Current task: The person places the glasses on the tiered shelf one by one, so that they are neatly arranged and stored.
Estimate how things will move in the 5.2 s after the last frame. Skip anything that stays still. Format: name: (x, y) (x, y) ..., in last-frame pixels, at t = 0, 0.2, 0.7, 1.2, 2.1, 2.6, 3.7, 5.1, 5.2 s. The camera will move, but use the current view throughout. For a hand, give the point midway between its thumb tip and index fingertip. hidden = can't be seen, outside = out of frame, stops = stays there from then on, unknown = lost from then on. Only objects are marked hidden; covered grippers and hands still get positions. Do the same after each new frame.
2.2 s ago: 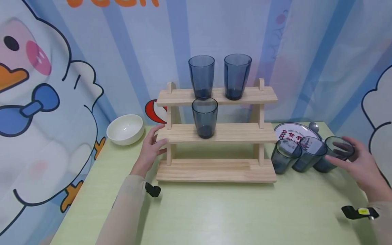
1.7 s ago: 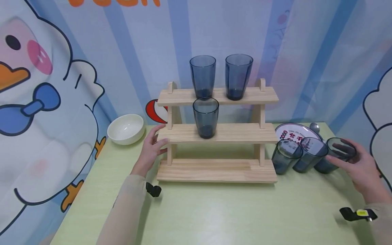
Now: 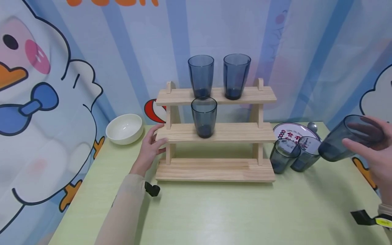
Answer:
blue-gray drinking glass: (350, 138) (337, 133) (302, 125) (271, 120) (241, 116) (238, 117) stops
right hand: (339, 127) (327, 123) (293, 116) (263, 112) (234, 107) (232, 106) (232, 106) (286, 123) (290, 126)

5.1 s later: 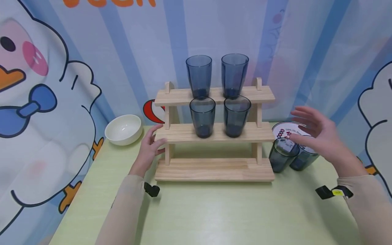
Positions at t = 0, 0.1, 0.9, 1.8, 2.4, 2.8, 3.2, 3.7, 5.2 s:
blue-gray drinking glass: (305, 155) (305, 155) (305, 155) (306, 153) (305, 153) (308, 156) (318, 159) (324, 159) (244, 155)
right hand: (284, 122) (289, 125) (302, 138) (297, 143) (298, 143) (302, 145) (311, 147) (317, 147) (239, 147)

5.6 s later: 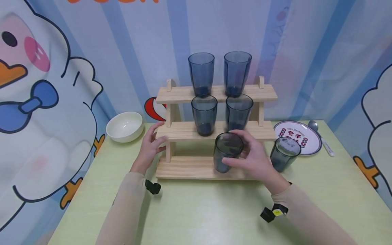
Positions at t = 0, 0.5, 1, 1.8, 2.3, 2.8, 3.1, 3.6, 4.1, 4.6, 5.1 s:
blue-gray drinking glass: (227, 152) (213, 153) (208, 154) stops
right hand: (223, 144) (210, 146) (204, 148) (203, 148) (204, 147) (221, 150) (238, 151) (267, 147) (281, 144) (282, 143) (278, 145)

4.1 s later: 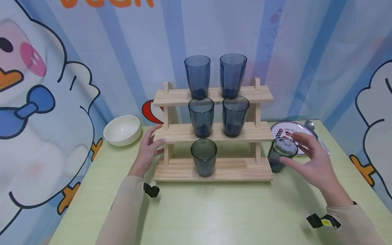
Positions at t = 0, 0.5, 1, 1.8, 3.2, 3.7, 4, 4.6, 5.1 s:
blue-gray drinking glass: (282, 155) (282, 155) (282, 155) (282, 156) (278, 157) (261, 157) (249, 158) (239, 157) (237, 157)
right hand: (278, 145) (279, 143) (275, 146) (276, 146) (272, 148) (255, 148) (244, 149) (234, 149) (231, 149)

